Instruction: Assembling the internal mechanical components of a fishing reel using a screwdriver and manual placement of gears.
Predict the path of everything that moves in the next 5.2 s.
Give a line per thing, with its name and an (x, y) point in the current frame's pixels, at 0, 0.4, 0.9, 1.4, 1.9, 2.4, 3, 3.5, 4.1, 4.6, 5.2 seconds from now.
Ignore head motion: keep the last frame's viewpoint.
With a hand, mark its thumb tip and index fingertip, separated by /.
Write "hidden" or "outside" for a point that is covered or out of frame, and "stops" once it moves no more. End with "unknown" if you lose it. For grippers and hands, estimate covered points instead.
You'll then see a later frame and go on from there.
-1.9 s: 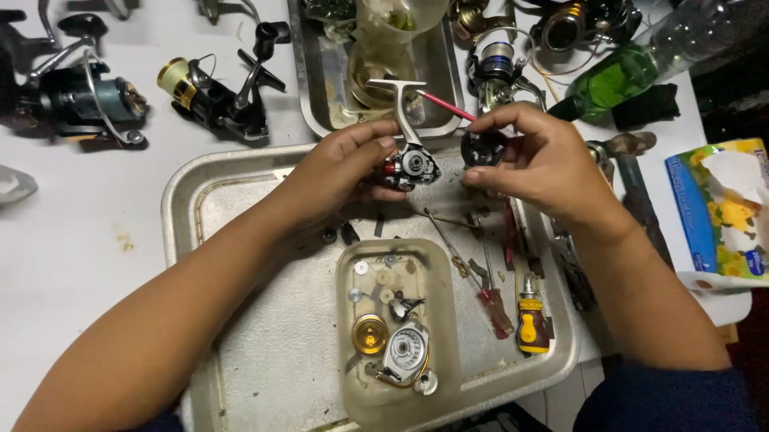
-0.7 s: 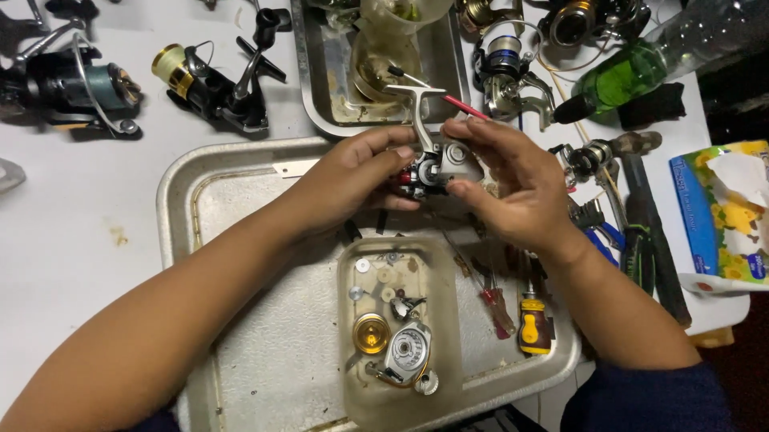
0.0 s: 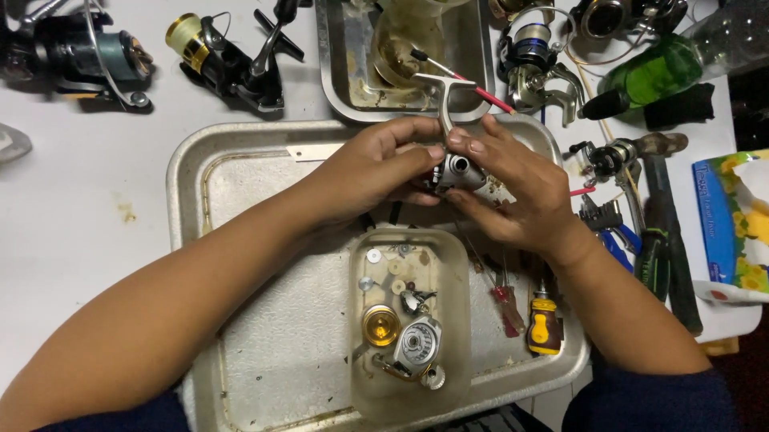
silver fishing reel body: (446, 166) (447, 168) (450, 164) (458, 163) (453, 170) (458, 177) (460, 190) (456, 177) (456, 168) (452, 173) (450, 184)
silver reel side cover: (463, 172) (462, 175) (461, 174) (462, 175) (455, 184) hidden hidden (458, 189) (458, 179) (457, 182) (459, 192)
left hand: (443, 153)/(455, 133) (443, 154)/(457, 134) (450, 188)/(456, 126) (452, 192)/(458, 120) (457, 195)/(464, 139) (450, 209)/(470, 134) (454, 222)/(472, 144) (462, 204)/(473, 180) (456, 184)/(470, 159) (444, 185)/(465, 157) (434, 176)/(467, 167)
right hand: (448, 191)/(470, 147) (449, 195)/(477, 147) (450, 191)/(480, 135) (475, 180)/(490, 121) (468, 195)/(482, 135) (472, 203)/(475, 166) (474, 205)/(479, 185) (470, 196)/(472, 170) (471, 185)/(468, 160) (462, 190)/(462, 150) (446, 202)/(455, 169)

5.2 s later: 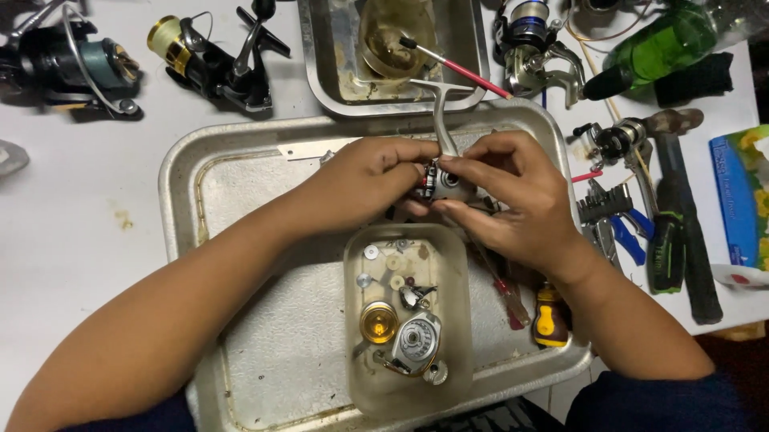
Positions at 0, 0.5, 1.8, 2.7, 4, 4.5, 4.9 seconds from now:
silver fishing reel body: (442, 174) (449, 174) (458, 172) (467, 161) (465, 158) (467, 164) (466, 165)
left hand: (425, 167)/(461, 156) (427, 192)/(448, 146) (449, 207)/(463, 148) (450, 185)/(463, 134) (444, 183)/(461, 136) (448, 195)/(463, 148) (450, 197)/(462, 151)
right hand: (439, 193)/(446, 159) (446, 191)/(449, 164) (461, 198)/(468, 154) (472, 190)/(478, 139) (475, 190)/(483, 142) (470, 185)/(487, 147) (469, 186)/(486, 146)

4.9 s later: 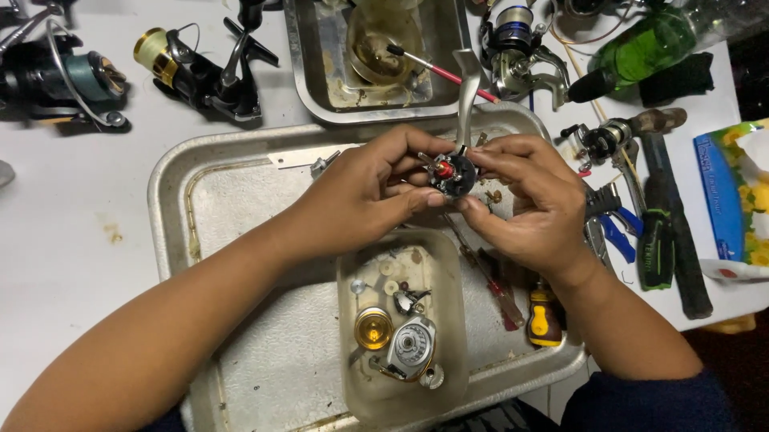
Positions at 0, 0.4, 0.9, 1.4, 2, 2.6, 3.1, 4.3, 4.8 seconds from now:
silver fishing reel body: (455, 172) (454, 173) (457, 181) (458, 186) (457, 177) (442, 169) (441, 168) (383, 90) (393, 114)
crumpled dirty tissue: hidden hidden hidden hidden hidden hidden hidden (363, 174) (414, 189)
left hand: (440, 204)/(451, 158) (440, 206)/(447, 164) (436, 212)/(450, 171) (434, 218)/(452, 174) (442, 220)/(460, 164) (443, 196)/(442, 142) (442, 203)/(455, 147) (384, 99)/(388, 59) (392, 115)/(405, 104)
right hand: (460, 192)/(474, 152) (459, 192)/(473, 157) (466, 190)/(478, 160) (464, 198)/(479, 166) (467, 195)/(489, 158) (458, 193)/(453, 161) (461, 188)/(463, 154) (413, 177)/(400, 154) (431, 179)/(405, 153)

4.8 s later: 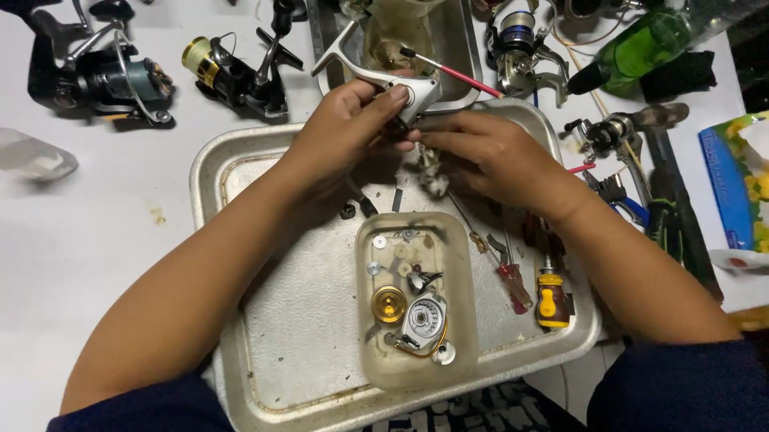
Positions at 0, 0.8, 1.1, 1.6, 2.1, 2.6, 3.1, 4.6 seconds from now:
silver fishing reel body: (406, 96) (413, 110) (412, 107) (398, 98) (398, 96) (405, 96) (376, 95) (368, 122)
silver reel side cover: hidden (424, 110) (422, 107) (407, 98) (407, 97) (412, 93) hidden (375, 123)
crumpled dirty tissue: (425, 167) (459, 150) (439, 156) (436, 164) (408, 167) (408, 167) (429, 169) (430, 157)
left hand: (406, 94)/(417, 89) (391, 85)/(418, 92) (409, 108)/(419, 98) (393, 89)/(413, 79) (425, 126)/(408, 55) (426, 129)/(407, 76) (395, 96)/(382, 111) (378, 135)/(376, 123)
right hand: (441, 162)/(417, 135) (482, 125)/(462, 120) (457, 142)/(460, 143) (451, 154)/(459, 154) (433, 138)/(429, 129) (429, 125)/(440, 111) (443, 153)/(448, 149) (415, 249)/(419, 235)

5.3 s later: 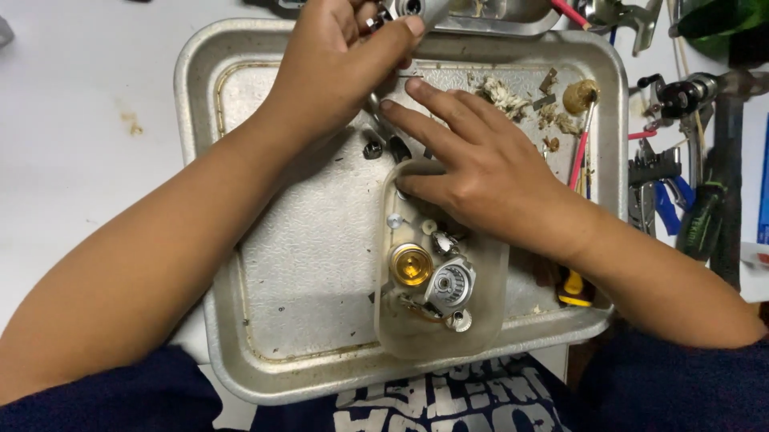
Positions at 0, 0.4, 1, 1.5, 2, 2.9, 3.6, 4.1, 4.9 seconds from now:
silver fishing reel body: (408, 10) (414, 12) (437, 48) (437, 59) (434, 61) (444, 55) (449, 79) (444, 71) (438, 58)
silver reel side cover: (418, 7) (424, 14) (448, 54) hidden hidden hidden (456, 101) (452, 75) (446, 61)
long red-handled screwdriver: (529, 222) (529, 222) (529, 222) (529, 222) (529, 222) (529, 222) (529, 222) (529, 222) (568, 208)
left hand: (415, 19)/(398, 24) (425, 46)/outside (446, 84)/outside (447, 90)/(438, 76) (445, 96)/(446, 59) (444, 67)/(423, 102) (445, 79)/(463, 88) (435, 47)/(459, 50) (425, 39)/(431, 52)
right hand: (396, 178)/(415, 185) (422, 182)/(407, 175) (475, 88)/(485, 91) (461, 41)/(480, 44) (456, 3)/(473, 51) (451, 57)/(469, 51) (452, 77)/(467, 66) (634, 63)/(628, 75) (617, 242)/(622, 231)

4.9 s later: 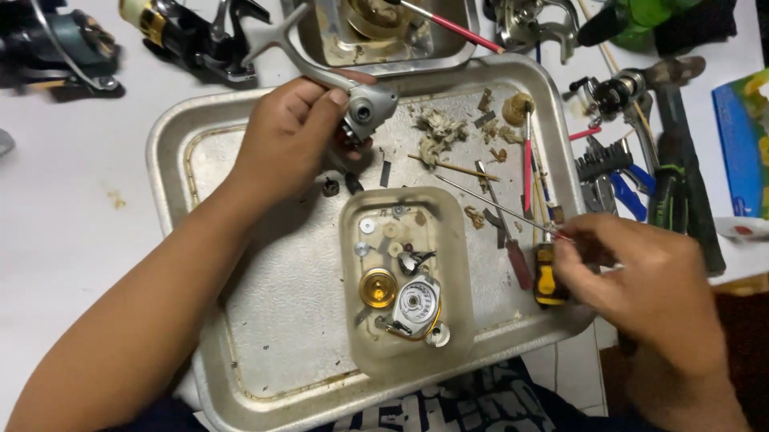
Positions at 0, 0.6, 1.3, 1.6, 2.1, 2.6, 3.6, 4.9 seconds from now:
silver fishing reel body: (363, 108) (362, 109) (367, 107) (368, 106) (349, 99) (343, 101) (347, 106) (353, 111)
silver reel side cover: (370, 109) (372, 114) (377, 115) (377, 113) (359, 102) (353, 104) hidden hidden
long red-handled screwdriver: (519, 217) (484, 124) (473, 134) (466, 137) (435, 150) (438, 151) (456, 152) (452, 164)
left hand: (346, 96)/(358, 103) (349, 101)/(378, 93) (355, 107)/(382, 91) (353, 105)/(380, 83) (372, 125)/(367, 77) (370, 120)/(359, 71) (375, 126)/(363, 65) (373, 126)/(353, 127)
right hand: (566, 243)/(570, 232) (554, 135)/(552, 118) (541, 144)/(542, 130) (535, 142)/(538, 136) (504, 173)/(509, 162) (511, 184)/(518, 149) (531, 175)/(530, 161) (518, 193)/(504, 185)

